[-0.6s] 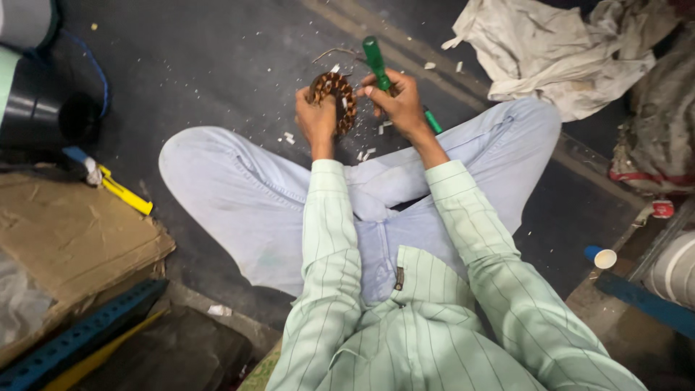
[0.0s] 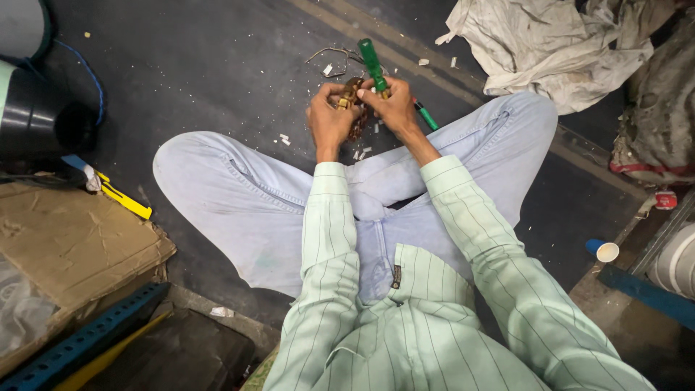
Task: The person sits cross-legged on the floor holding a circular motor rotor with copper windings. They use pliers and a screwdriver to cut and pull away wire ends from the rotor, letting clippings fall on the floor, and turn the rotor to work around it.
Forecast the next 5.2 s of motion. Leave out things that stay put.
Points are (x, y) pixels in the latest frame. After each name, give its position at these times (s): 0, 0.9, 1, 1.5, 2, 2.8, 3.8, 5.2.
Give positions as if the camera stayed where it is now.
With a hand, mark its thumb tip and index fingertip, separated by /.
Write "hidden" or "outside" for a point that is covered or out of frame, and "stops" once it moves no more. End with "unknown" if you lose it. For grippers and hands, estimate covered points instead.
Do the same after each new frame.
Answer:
circular motor rotor with copper windings: (351, 106) (342, 105) (345, 104) (348, 96) (353, 114) (360, 122) (364, 121) (363, 104)
green-handled screwdriver: (376, 74) (391, 62) (394, 61) (368, 73) (390, 63) (375, 81) (380, 73) (388, 59)
left hand: (356, 108)/(345, 91) (345, 97)/(323, 88) (346, 100)/(327, 89) (346, 104)/(333, 83) (360, 107)/(334, 109) (350, 113)/(341, 93) (358, 112)/(346, 97) (366, 109)/(352, 92)
right hand: (357, 90)/(361, 87) (374, 82)/(378, 85) (374, 74)/(378, 75) (359, 92)/(365, 85) (380, 74)/(379, 70) (367, 89)/(376, 94) (373, 83)/(380, 80) (374, 68)/(376, 72)

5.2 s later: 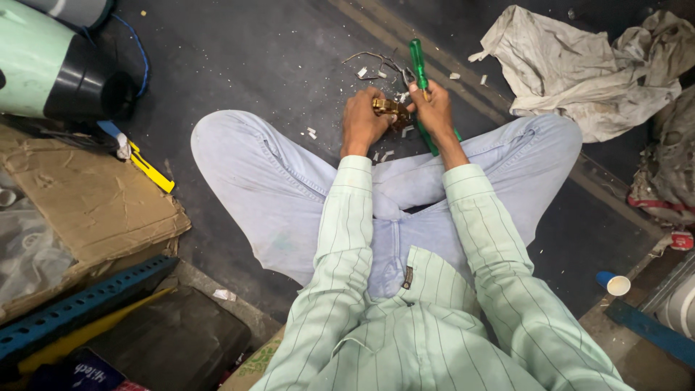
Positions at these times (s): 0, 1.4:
circular motor rotor with copper windings: (390, 113) (372, 118)
left hand: (392, 119)/(381, 101) (376, 106)/(357, 96)

